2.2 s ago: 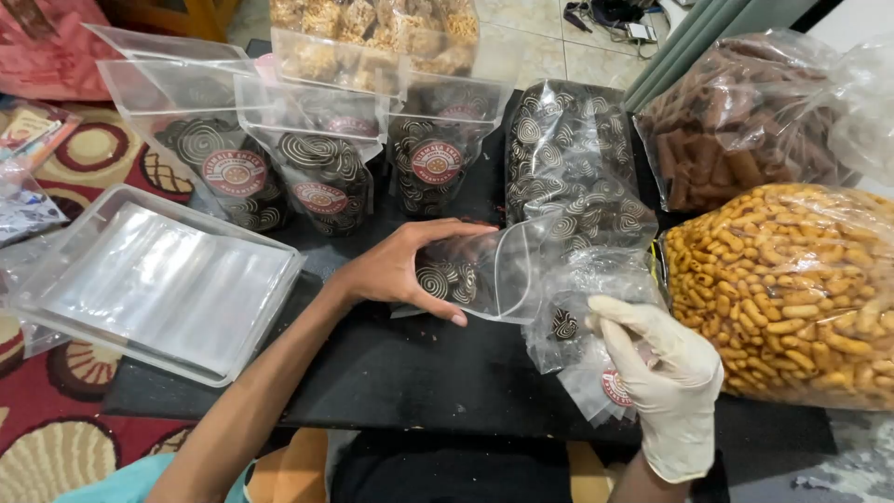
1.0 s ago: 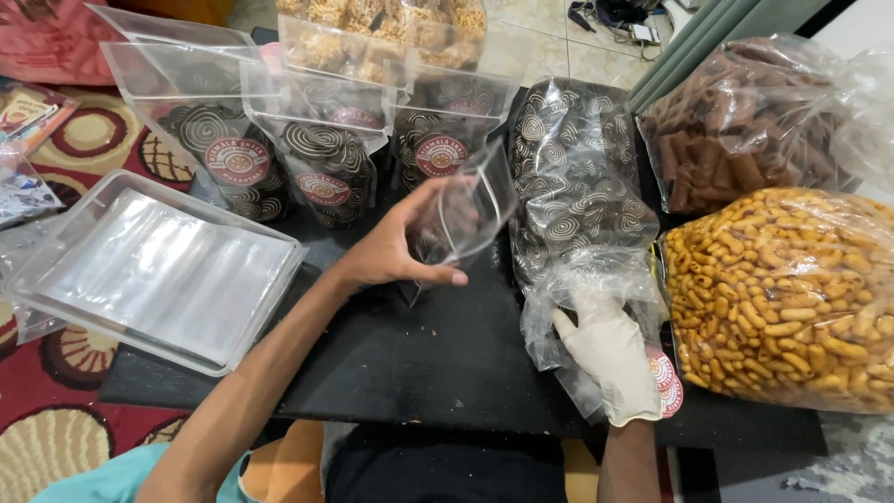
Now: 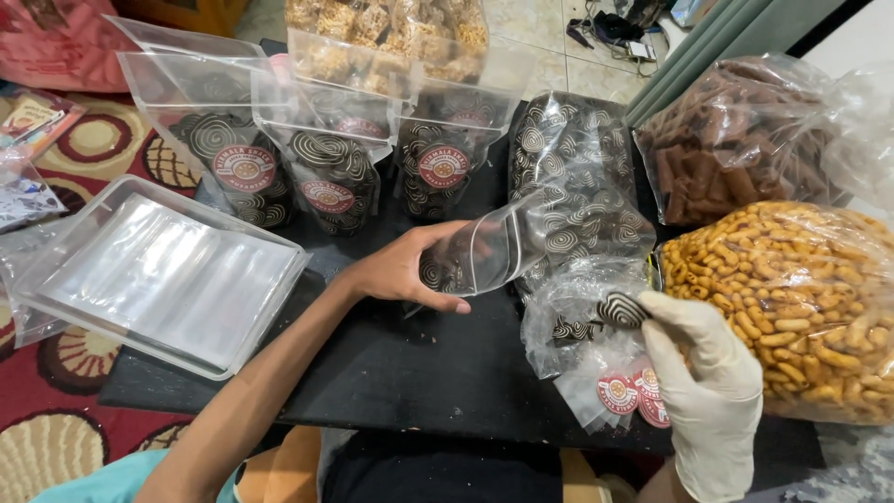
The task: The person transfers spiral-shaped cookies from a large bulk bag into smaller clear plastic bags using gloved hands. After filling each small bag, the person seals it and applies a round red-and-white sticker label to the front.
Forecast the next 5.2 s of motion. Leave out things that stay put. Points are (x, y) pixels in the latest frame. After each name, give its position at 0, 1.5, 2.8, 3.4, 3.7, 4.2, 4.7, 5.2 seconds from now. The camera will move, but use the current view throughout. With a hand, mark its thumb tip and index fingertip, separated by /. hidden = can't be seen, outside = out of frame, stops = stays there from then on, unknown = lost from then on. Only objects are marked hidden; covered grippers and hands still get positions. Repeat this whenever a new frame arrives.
clear zip pouch being filled with spiral cookies: (471, 260) (458, 241) (460, 237) (478, 254) (472, 259) (481, 267) (473, 264) (473, 263)
dark spiral cookie: hidden hidden hidden hidden (564, 327) (555, 266) hidden hidden
left hand: (465, 312)/(497, 228) (449, 277)/(488, 225) (452, 288)/(480, 215) (462, 316)/(489, 216) (460, 318)/(487, 219) (465, 323)/(498, 227) stops
right hand: (649, 321)/(652, 297) (569, 334)/(555, 302) (573, 354)/(566, 322) (561, 332)/(559, 306) (574, 349)/(569, 324) (574, 278)/(587, 257) (568, 335)/(559, 303) (552, 332)/(554, 309)

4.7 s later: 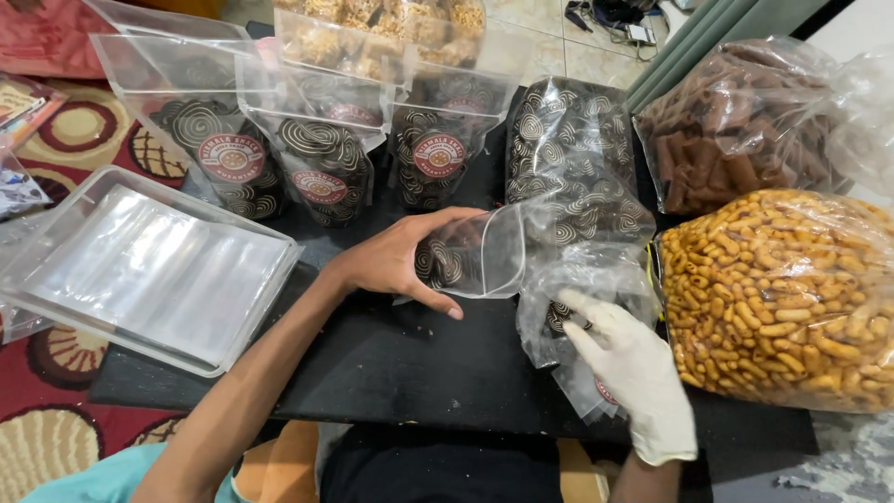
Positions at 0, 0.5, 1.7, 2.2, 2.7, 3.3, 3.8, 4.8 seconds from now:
right hand: (568, 327)/(560, 295) (552, 323)/(554, 299) (576, 352)/(567, 319) (574, 334)/(570, 308) (621, 301)/(651, 297) (589, 338)/(581, 321) (541, 318)/(545, 308) (574, 237)/(595, 223)

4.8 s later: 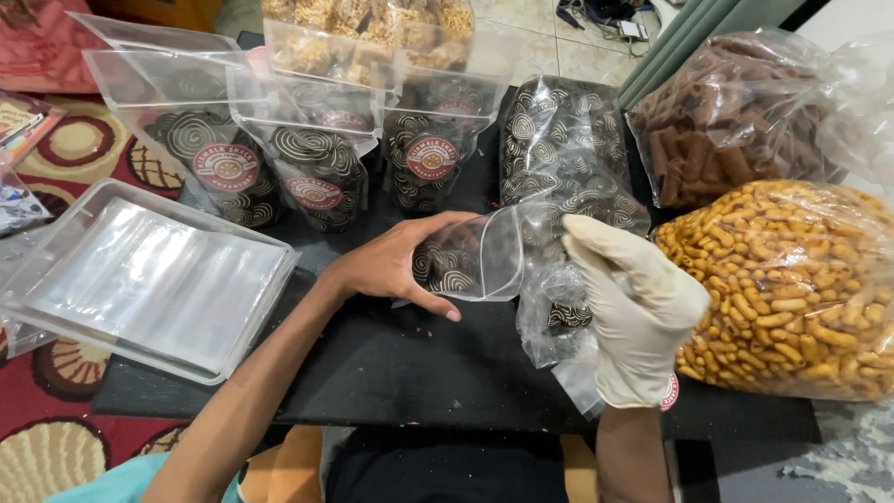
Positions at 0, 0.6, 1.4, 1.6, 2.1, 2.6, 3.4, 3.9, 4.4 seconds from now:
clear zip pouch being filled with spiral cookies: (469, 258) (464, 257) (458, 230) (454, 226) (428, 227) stops
large bulk bag of spiral cookies: (570, 204) (570, 204) (587, 219) (589, 220) (595, 221) (588, 220) (581, 210) (587, 215) (577, 215)
left hand: (454, 318)/(483, 219) (451, 315)/(479, 218) (443, 278)/(409, 209) (428, 266)/(426, 238) (408, 265)/(404, 257) (517, 331)/(480, 284) (522, 283)/(537, 259) (565, 282)/(551, 242) (540, 237)/(548, 243)
right hand: (564, 235)/(583, 221) (596, 328)/(588, 310) (650, 319)/(660, 289) (653, 319)/(652, 292) (656, 320)/(652, 289) (665, 305)/(647, 295) (656, 275)/(660, 289) (649, 277)/(662, 259) (658, 244)/(648, 231)

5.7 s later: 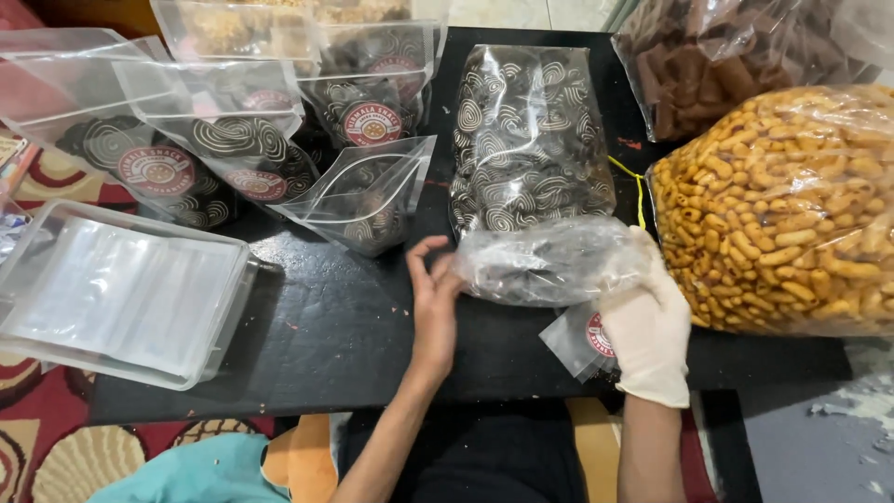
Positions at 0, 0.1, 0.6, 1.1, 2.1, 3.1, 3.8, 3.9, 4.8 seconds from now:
clear zip pouch being filled with spiral cookies: (365, 200) (365, 200) (365, 200) (365, 200) (365, 200) (365, 200) (373, 207) (388, 213) (404, 228)
dark spiral cookie: hidden hidden hidden hidden hidden hidden (563, 312) (556, 307) (433, 207)
left hand: (461, 277)/(443, 242) (473, 298)/(446, 229) (476, 211)/(504, 236) (542, 263)/(525, 214) (540, 241)/(546, 230) (500, 324)/(507, 267) (374, 258)/(329, 168) (371, 255)/(332, 155) (365, 317)/(431, 158)
right hand: (637, 254)/(635, 223) (614, 287)/(651, 232) (639, 237)/(631, 230) (592, 257)/(644, 218) (551, 297)/(556, 261) (558, 305)/(540, 274) (581, 339)/(571, 308) (577, 334)/(569, 309) (454, 181)/(432, 172)

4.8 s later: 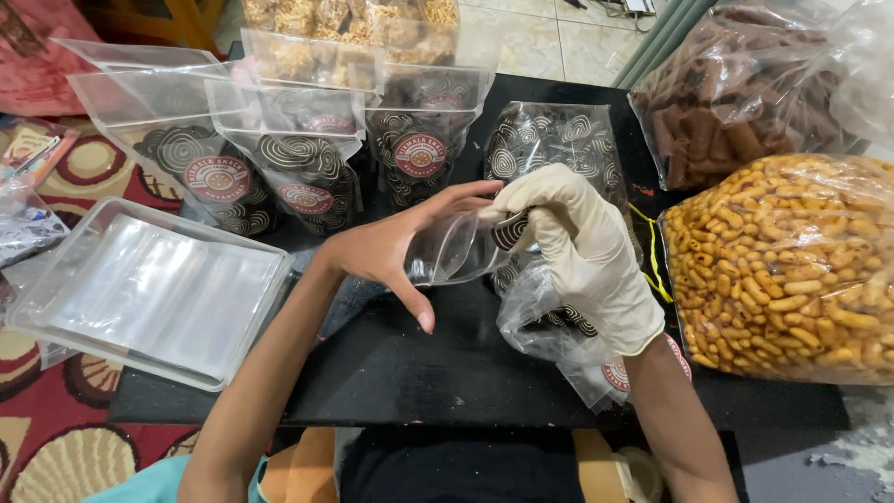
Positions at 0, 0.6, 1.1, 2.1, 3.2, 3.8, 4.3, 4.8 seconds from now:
clear zip pouch being filled with spiral cookies: (454, 249) (440, 247) (422, 212) (455, 254) (384, 226) (447, 253) (453, 256) (427, 220)
left hand: (430, 325)/(497, 187) (433, 316)/(470, 196) (440, 269)/(442, 154) (469, 304)/(464, 187) (365, 203)/(398, 136) (452, 310)/(455, 194) (456, 310)/(462, 199) (444, 275)/(430, 169)
right hand: (534, 209)/(510, 199) (486, 225)/(475, 199) (575, 341)/(566, 296) (510, 259)/(517, 244) (555, 324)/(554, 301) (612, 315)/(630, 292) (538, 258)/(544, 244) (569, 337)/(570, 298)

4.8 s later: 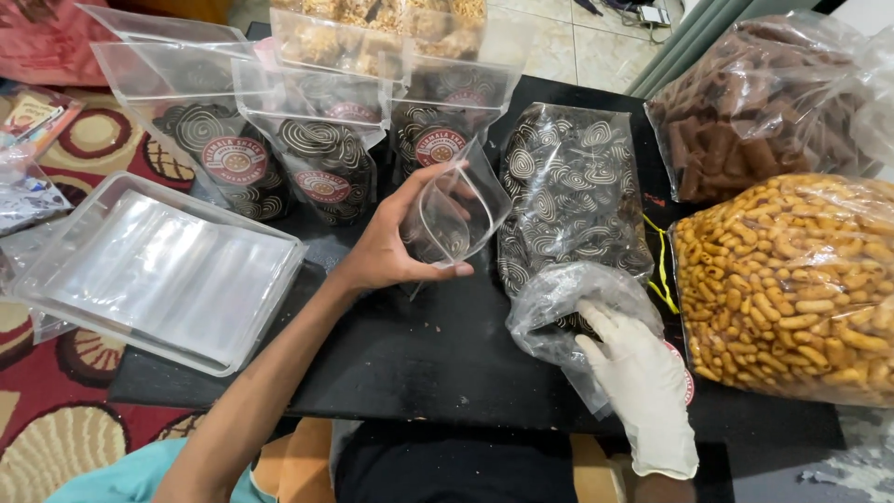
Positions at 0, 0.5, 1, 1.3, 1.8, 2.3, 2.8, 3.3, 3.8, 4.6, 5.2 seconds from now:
clear zip pouch being filled with spiral cookies: (450, 217) (469, 253) (481, 264) (467, 251) (448, 221) (463, 247) (433, 230) (417, 237) (421, 235) (440, 243) (433, 241)
dark spiral cookie: hidden hidden hidden (587, 326) (590, 319) (525, 238) hidden hidden hidden hidden hidden
left hand: (469, 273)/(462, 164) (474, 307)/(486, 194) (480, 312)/(492, 203) (472, 300)/(477, 190) (463, 277)/(466, 172) (465, 306)/(490, 201) (440, 273)/(470, 190) (420, 241)/(466, 180) (410, 261)/(467, 190) (441, 290)/(482, 200) (427, 275)/(479, 200)
right hand: (580, 343)/(583, 303) (630, 348)/(624, 324) (583, 308)/(579, 286) (588, 347)/(586, 316) (600, 342)/(588, 323) (546, 243)/(558, 236) (593, 351)/(580, 328) (569, 324)/(564, 306) (645, 309)/(656, 292) (580, 312)/(569, 295) (587, 332)/(580, 305)

